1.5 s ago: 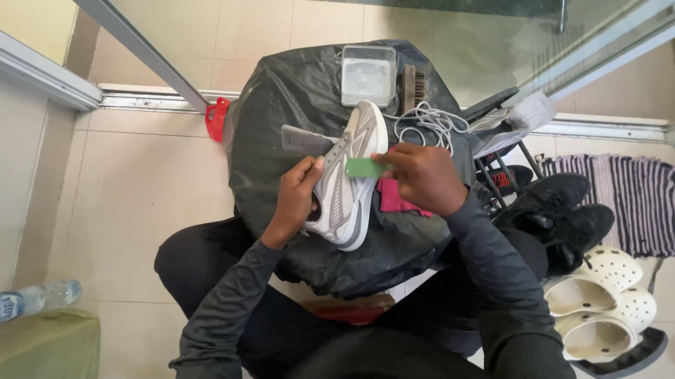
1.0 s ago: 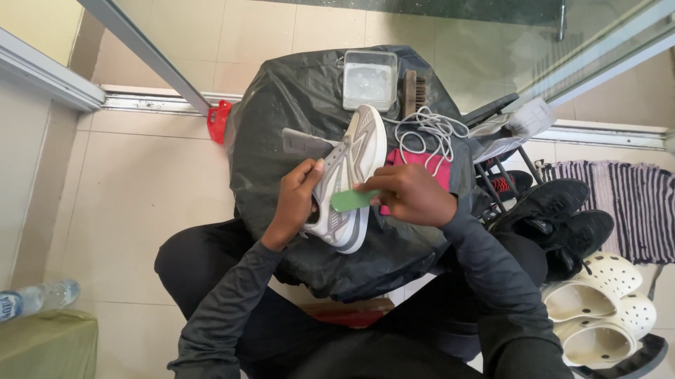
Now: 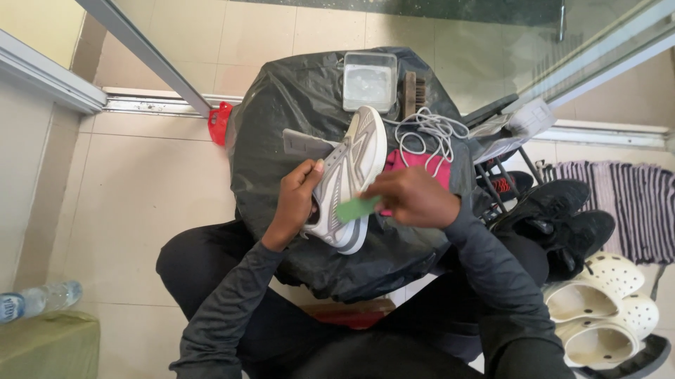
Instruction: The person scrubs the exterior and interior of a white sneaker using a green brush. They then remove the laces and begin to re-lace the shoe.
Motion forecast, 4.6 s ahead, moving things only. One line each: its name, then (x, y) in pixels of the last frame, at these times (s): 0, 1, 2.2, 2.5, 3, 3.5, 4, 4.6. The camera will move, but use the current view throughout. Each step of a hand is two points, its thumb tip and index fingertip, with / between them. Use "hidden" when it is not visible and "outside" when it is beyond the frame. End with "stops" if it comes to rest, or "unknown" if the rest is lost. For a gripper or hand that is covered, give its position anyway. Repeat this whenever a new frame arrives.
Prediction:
green scrub brush: (363, 206) (371, 183) (358, 194) (354, 208) (370, 177) (378, 194) (398, 153) (398, 158)
right hand: (368, 209)/(364, 201) (380, 187)/(376, 182) (366, 199)/(364, 191) (361, 213)/(359, 205) (385, 182)/(378, 176) (391, 192)/(380, 188) (406, 160)/(403, 150) (402, 165)/(403, 155)

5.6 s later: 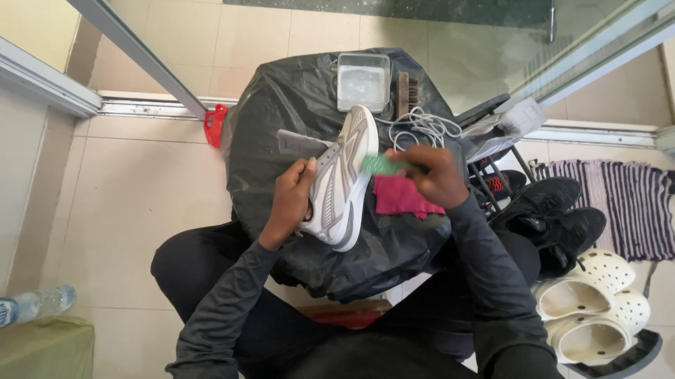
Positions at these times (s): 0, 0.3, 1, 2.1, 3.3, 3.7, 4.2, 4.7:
green scrub brush: (387, 165) (386, 168) (374, 200) (371, 198) (350, 211) (353, 173) (343, 175) (344, 202)
left hand: (310, 164)/(319, 178) (310, 164)/(319, 178) (309, 163)/(317, 179) (339, 171)/(337, 175) (319, 165)/(325, 184) (309, 164)/(326, 190) (295, 165)/(330, 183) (311, 164)/(326, 184)
right hand: (394, 171)/(392, 161) (394, 174)/(391, 164) (385, 193)/(374, 193) (378, 202)/(374, 192) (360, 211)/(356, 207) (363, 179)/(360, 172) (352, 182)/(353, 175) (352, 204)/(352, 199)

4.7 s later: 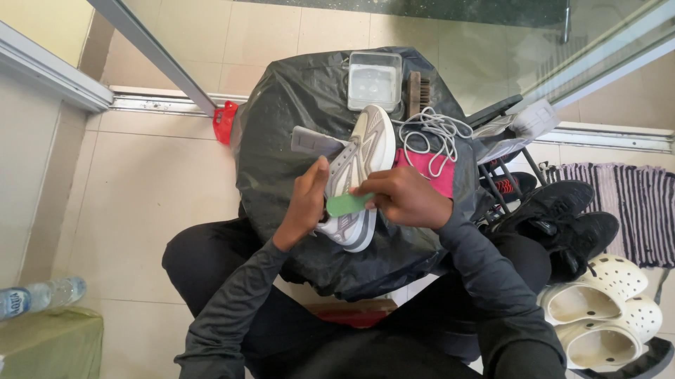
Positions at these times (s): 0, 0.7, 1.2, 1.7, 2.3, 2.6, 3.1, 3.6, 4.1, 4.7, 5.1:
green scrub brush: (353, 202) (368, 173) (372, 182) (394, 149) (382, 167) (369, 184) (355, 220) (355, 215) (358, 211) (356, 221) (365, 199)
right hand: (361, 204)/(362, 199) (379, 182)/(376, 176) (387, 182)/(378, 178) (406, 161)/(402, 152) (398, 174)/(387, 168) (379, 189)/(375, 180) (360, 222)/(354, 213) (363, 218)/(357, 213) (368, 213)/(360, 205) (364, 224)/(357, 216) (375, 201)/(370, 195)

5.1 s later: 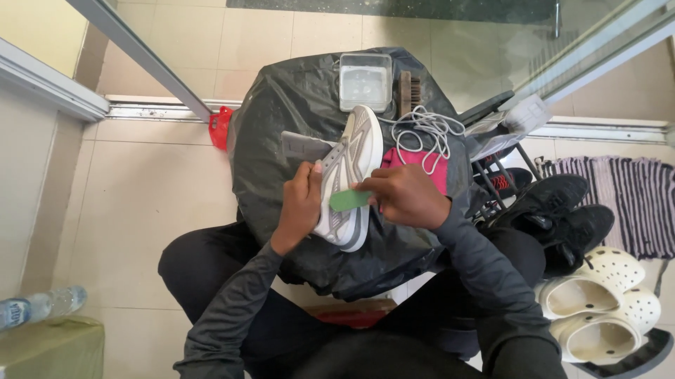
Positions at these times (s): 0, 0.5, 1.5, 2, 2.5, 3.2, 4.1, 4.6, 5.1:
green scrub brush: (356, 198) (350, 226) (373, 168) (374, 162) (360, 171) (360, 163) (362, 156) (356, 161) (349, 184)
right hand: (367, 200)/(361, 194) (356, 226)/(348, 221) (394, 172)/(380, 169) (394, 167)/(377, 164) (372, 181)/(363, 171) (371, 175)/(361, 164) (370, 169)/(372, 160) (367, 170)/(369, 168) (359, 187)/(361, 181)

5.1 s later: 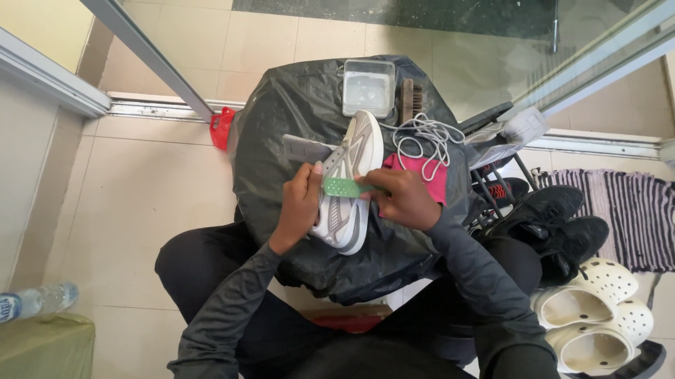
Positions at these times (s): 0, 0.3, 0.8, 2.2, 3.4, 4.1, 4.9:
green scrub brush: (350, 188) (353, 190) (363, 173) (355, 193) (359, 184) (356, 197) (375, 160)
right hand: (360, 192)/(362, 185) (363, 193)/(365, 188) (375, 183)/(376, 180) (367, 198)/(366, 192) (373, 190)/(370, 184) (368, 201)/(366, 194) (389, 171)/(381, 162)

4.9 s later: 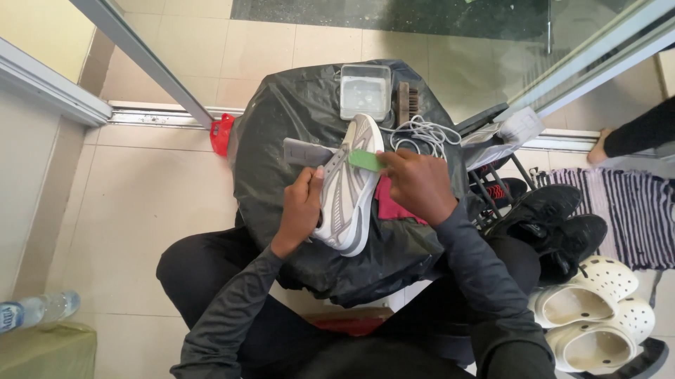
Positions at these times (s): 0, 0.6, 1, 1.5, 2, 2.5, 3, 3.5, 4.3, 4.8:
white and grey sneaker: (348, 186) (347, 185) (349, 185) (348, 187) (348, 186) (347, 185) (346, 184) (344, 186) (358, 196) (374, 200)
green scrub brush: (372, 162) (359, 184) (369, 166) (355, 195) (366, 172) (398, 104) (377, 93) (386, 87) (395, 218) (399, 257)
left hand: (315, 171)/(320, 190) (316, 171)/(319, 189) (316, 172)/(319, 190) (315, 170)/(319, 187) (317, 171)/(321, 188) (315, 171)/(319, 187) (317, 171)/(322, 188) (337, 187)/(323, 176) (348, 243)/(353, 234) (373, 245)/(368, 244)
right hand: (387, 173)/(379, 164) (373, 189)/(365, 182) (383, 176)/(376, 168) (370, 199)/(364, 193) (377, 182)/(372, 178) (409, 117)/(408, 103) (383, 94)/(393, 98) (394, 83)/(394, 93) (403, 229)/(393, 205) (405, 261)/(406, 253)

